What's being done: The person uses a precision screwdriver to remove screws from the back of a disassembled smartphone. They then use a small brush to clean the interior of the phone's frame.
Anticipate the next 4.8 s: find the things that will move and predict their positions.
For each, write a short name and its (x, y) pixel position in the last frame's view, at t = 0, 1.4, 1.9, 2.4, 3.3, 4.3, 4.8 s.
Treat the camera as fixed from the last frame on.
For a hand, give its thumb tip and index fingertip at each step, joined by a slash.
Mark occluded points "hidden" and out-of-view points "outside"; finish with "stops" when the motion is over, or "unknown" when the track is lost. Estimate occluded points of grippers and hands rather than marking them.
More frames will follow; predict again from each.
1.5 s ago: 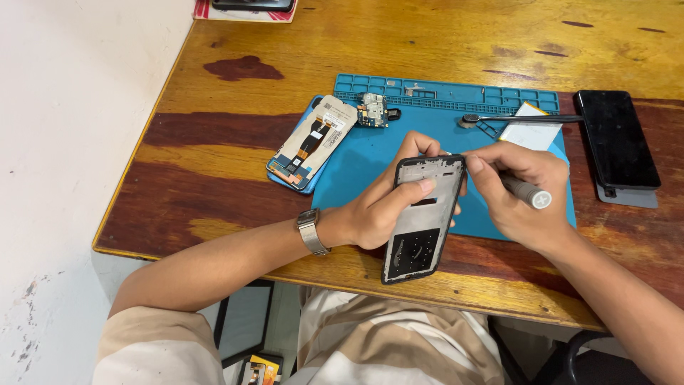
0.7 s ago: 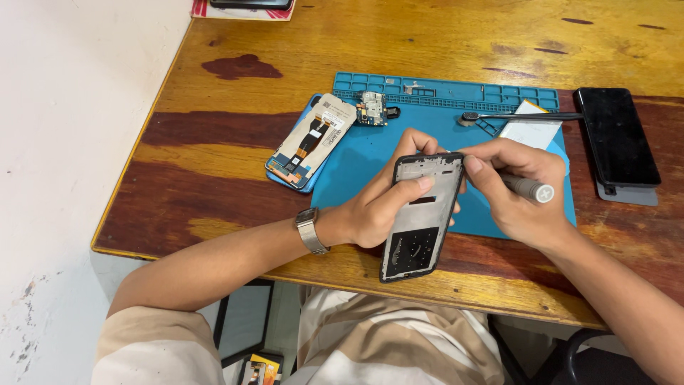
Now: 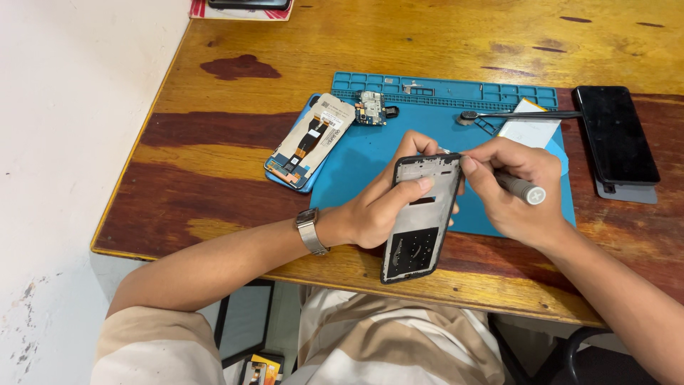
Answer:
phone frame: (421, 218) (418, 211) (418, 211) (416, 210) (416, 213) (416, 213) (413, 205)
silver precision screwdriver: (510, 183) (509, 186) (490, 197) (510, 178) (502, 184) (496, 189) (522, 183)
left hand: (428, 181)/(440, 161) (425, 172)/(431, 152) (430, 174)/(429, 154) (427, 172)/(429, 150) (431, 175)/(428, 153) (431, 175)/(428, 153) (418, 172)/(440, 128)
right hand: (465, 162)/(461, 165) (462, 157)/(462, 140) (467, 153)/(469, 145) (470, 149)/(476, 140) (468, 153)/(470, 138) (475, 148)/(480, 145) (521, 156)/(484, 149)

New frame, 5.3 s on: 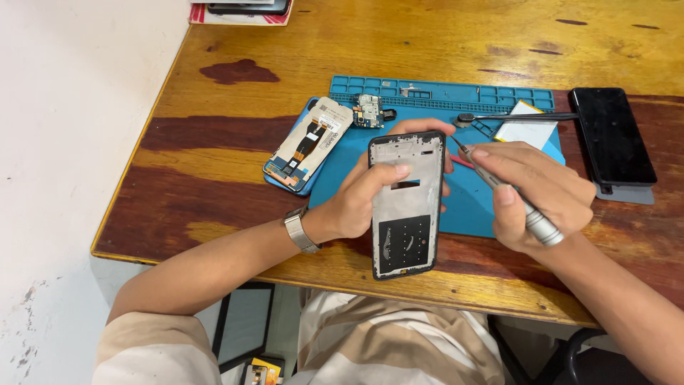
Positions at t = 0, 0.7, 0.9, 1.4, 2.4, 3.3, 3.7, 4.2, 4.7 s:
phone frame: (406, 204) (405, 207) (405, 208) (413, 221) (417, 222) (396, 199) (399, 199) (401, 198) (406, 181)
silver precision screwdriver: (507, 194) (492, 199) (490, 200) (520, 169) (507, 201) (493, 191) (487, 191) (483, 190) (472, 191)
left hand: (405, 169)/(445, 128) (406, 173)/(445, 130) (403, 176)/(444, 137) (415, 197)/(449, 129) (423, 208)/(433, 164) (391, 148)/(430, 121) (396, 150)/(433, 121) (399, 156)/(432, 122) (374, 158)/(422, 114)
right hand: (498, 173)/(482, 147) (480, 180)/(469, 159) (478, 180)/(469, 160) (488, 175)/(482, 153) (468, 172)/(474, 179) (469, 174)/(469, 148) (458, 177)/(458, 151) (459, 176)/(463, 154) (454, 177)/(455, 149)

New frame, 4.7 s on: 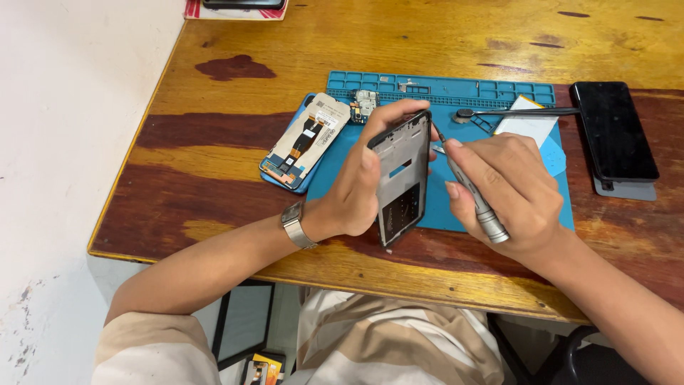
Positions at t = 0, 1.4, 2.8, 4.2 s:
phone frame: (402, 179) (376, 132) (362, 96) (378, 134)
silver precision screwdriver: (469, 188) (442, 196) (575, 73) (561, 128)
small black brush: (515, 112) (515, 112) (512, 118) (475, 165)
red-handled craft knife: (439, 150) (439, 150) (439, 150) (470, 177)
left hand: (367, 156)/(418, 110) (344, 96)/(384, 61) (341, 83)/(317, 31) (369, 163)/(351, 92)
right hand: (451, 175)/(452, 146) (418, 181)/(413, 172) (548, 112)/(558, 104) (474, 185)/(475, 169)

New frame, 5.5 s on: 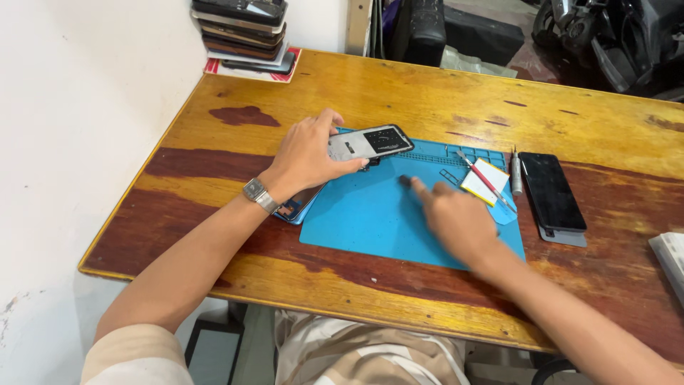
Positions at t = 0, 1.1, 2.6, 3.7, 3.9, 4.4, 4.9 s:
phone frame: (367, 143) (369, 157) (376, 164) (377, 166) (377, 166) (377, 162) (388, 165)
small black brush: (407, 182) (354, 198) (373, 226) (437, 232) (397, 246) (447, 223) (432, 236)
left hand: (361, 164)/(339, 125) (367, 173)/(340, 140) (368, 184)/(349, 149) (369, 187)/(352, 153) (369, 187)/(352, 152) (369, 184)/(352, 150) (375, 186)/(356, 155)
right hand: (427, 205)/(412, 182) (385, 218)/(363, 199) (415, 255)/(384, 217) (467, 261)/(444, 222) (430, 285)/(407, 238) (478, 257)/(451, 220) (473, 270)/(442, 231)

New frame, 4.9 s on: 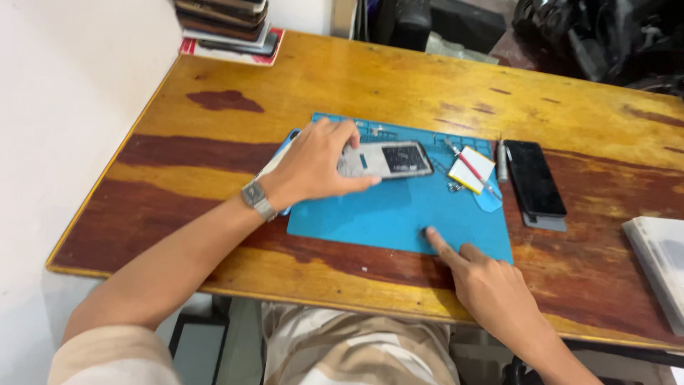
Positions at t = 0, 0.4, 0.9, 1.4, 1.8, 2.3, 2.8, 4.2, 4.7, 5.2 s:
phone frame: (384, 160) (393, 182) stops
small black brush: (427, 232) (441, 235) (433, 244) (432, 228) (413, 227) (439, 207) (434, 234) (385, 225) (359, 219) (341, 211)
left hand: (370, 182)/(350, 149) (381, 204)/(360, 171) (377, 202)/(359, 168) (376, 203)/(361, 169) (380, 204)/(362, 168) (383, 203)/(363, 169) (382, 201)/(362, 168) (382, 201)/(361, 166) (381, 199)/(358, 164) (380, 194)/(359, 161)
right hand: (468, 266)/(437, 227) (474, 270)/(449, 230) (468, 275)/(442, 235) (466, 262)/(434, 222) (453, 256)/(416, 218) (469, 242)/(435, 204) (468, 271)/(437, 224) (426, 262)/(387, 215) (409, 251)/(362, 216) (389, 237)/(336, 207)

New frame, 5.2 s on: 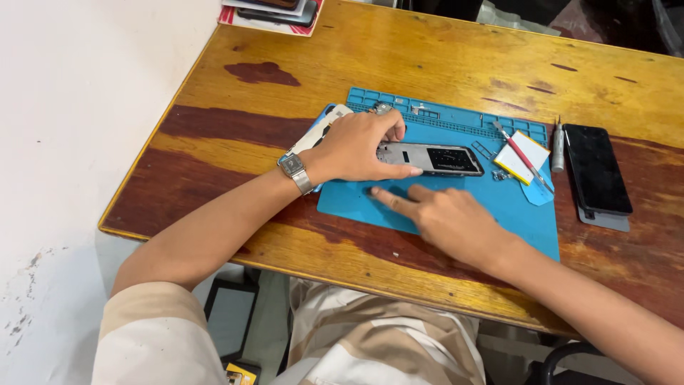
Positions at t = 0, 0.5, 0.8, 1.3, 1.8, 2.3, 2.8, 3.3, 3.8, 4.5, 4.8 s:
phone frame: (427, 159) (426, 173) (427, 178) (427, 178) (426, 178) (425, 178) (421, 179) (425, 181) stops
small black brush: (373, 192) (404, 229) (494, 151) (420, 156) (449, 153) (435, 186) (412, 178) (426, 160) (426, 158) (444, 168) (518, 176)
left hand: (415, 176)/(394, 142) (404, 194)/(400, 149) (398, 206)/(404, 130) (395, 201)/(389, 149) (395, 203)/(388, 148) (385, 201)/(399, 126) (381, 202)/(396, 134) (384, 202)/(398, 136) (383, 201)/(396, 136) (383, 202)/(393, 141) (383, 202)/(393, 142)
right hand: (422, 221)/(368, 188) (436, 235)/(402, 225) (493, 157)/(486, 149) (457, 174)/(425, 155) (456, 171)/(444, 142) (442, 189)/(444, 182) (426, 178)/(432, 176) (428, 174)/(440, 171) (430, 172)/(440, 170) (457, 180)/(459, 177) (527, 183)/(531, 179)

